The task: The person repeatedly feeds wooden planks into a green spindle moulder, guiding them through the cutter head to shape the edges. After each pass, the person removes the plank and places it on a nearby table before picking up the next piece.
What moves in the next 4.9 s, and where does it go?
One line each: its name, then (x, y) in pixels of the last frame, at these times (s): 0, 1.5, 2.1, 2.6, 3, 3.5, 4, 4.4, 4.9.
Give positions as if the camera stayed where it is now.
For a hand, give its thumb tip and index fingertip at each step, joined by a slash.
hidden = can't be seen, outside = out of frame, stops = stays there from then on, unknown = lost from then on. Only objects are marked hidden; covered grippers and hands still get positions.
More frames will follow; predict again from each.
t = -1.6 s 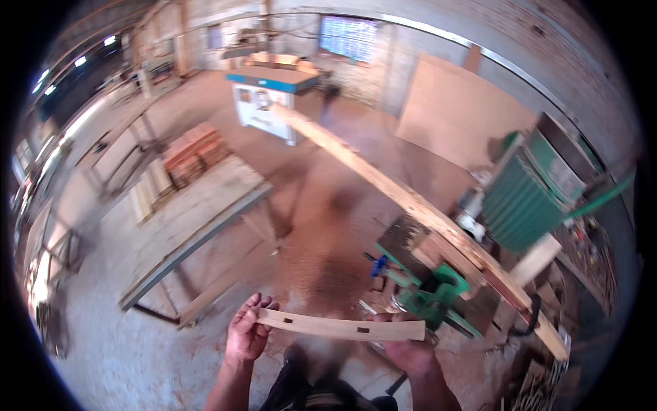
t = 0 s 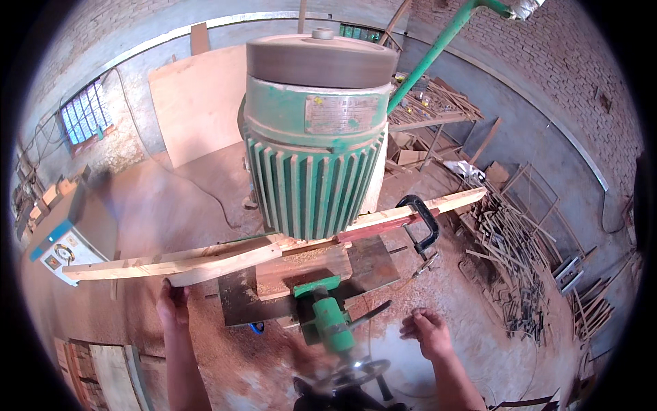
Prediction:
short wooden plank with mortises: (226, 264) (281, 257) (276, 257) (288, 252) (278, 255) stops
long green feed lever with grey handle: (443, 41) (443, 41) (443, 41) (443, 41) (461, 60) (486, 93) (495, 144) (486, 184) (465, 229)
green ribbed motor head: (316, 139) (316, 139) (316, 139) (316, 139) (316, 139) (317, 142) (317, 148) (315, 150) (312, 156)
left hand: (165, 279)/(171, 275) (227, 262)/(228, 266) (233, 264)/(235, 267) (232, 263)/(234, 265) (228, 281)/(226, 276) (235, 287)/(232, 281) stops
right hand: (416, 315)/(413, 314) (407, 328)/(402, 327) (255, 327)/(266, 330) (378, 234)/(374, 229) unknown

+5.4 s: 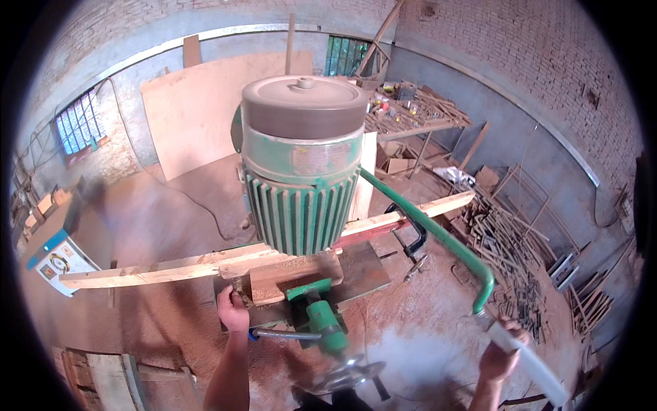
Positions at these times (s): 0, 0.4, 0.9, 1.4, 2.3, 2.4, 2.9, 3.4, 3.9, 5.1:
short wooden plank with mortises: (275, 261) (275, 260) (266, 266) (272, 264) (191, 296) (208, 300) (217, 282) (236, 269) (262, 266) (273, 266)
long green feed lever with grey handle: (439, 232) (446, 66) (433, 37) stops
metal clamp lever: (286, 335) (286, 335) (257, 326) (363, 316) (363, 316) (363, 316) (363, 316) (363, 316) (363, 316) (248, 333)
green ribbed motor head: (302, 167) (306, 150) (305, 143) stops
left hand: (234, 294)/(230, 288) (225, 286)/(217, 280) (221, 288)/(215, 282) (223, 270)/(229, 271) (170, 281)/(158, 262) (158, 298)/(145, 284) (158, 299)/(166, 296) (179, 275)/(186, 271) (208, 272)/(215, 274) (229, 272)/(235, 278)
right hand: (520, 348)/(515, 335) (551, 45)/(537, 41) (270, 327)/(272, 332) (414, 290)/(405, 302) (185, 296)/(194, 282) (204, 291)/(209, 286) (227, 285)/(227, 287) (310, 338)/(302, 327) (382, 327)/(376, 324) (253, 335)/(259, 339)

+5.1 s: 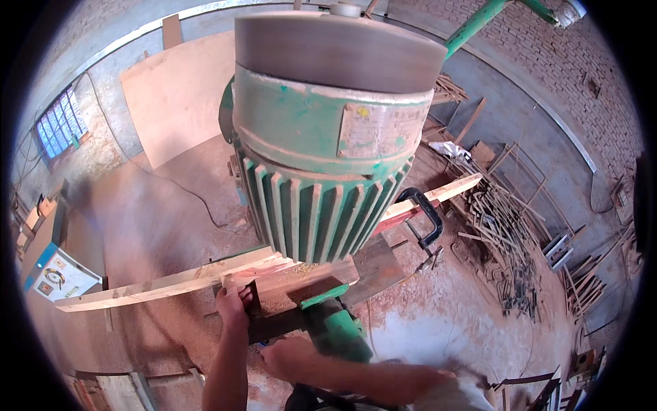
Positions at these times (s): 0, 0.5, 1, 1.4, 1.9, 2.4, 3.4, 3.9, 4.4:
short wooden plank with mortises: (277, 265) (268, 267) (275, 267) (275, 268) (272, 265) (269, 269) (276, 262) (276, 266) (190, 295)
long green feed lever with grey handle: (480, 18) (480, 18) (506, 70) (522, 133) (522, 181) (489, 236) (485, 19) stops
metal clamp lever: (263, 350) (299, 354) (299, 354) (299, 354) (299, 354) (299, 354) (299, 354) (385, 321) (391, 316)
green ribbed motor head: (331, 139) (331, 139) (347, 149) (366, 161) (341, 157) (313, 160) (336, 136) stops
left hand: (230, 277)/(237, 282) (224, 279)/(236, 279) (221, 280)/(228, 279) (220, 279)/(227, 279) (219, 278)/(227, 280) (217, 279)/(225, 281) (231, 276)/(235, 277) (232, 279)/(237, 278) (137, 302)/(142, 298)
right hand: (270, 356)/(275, 357) (571, 111)/(545, 100) unknown

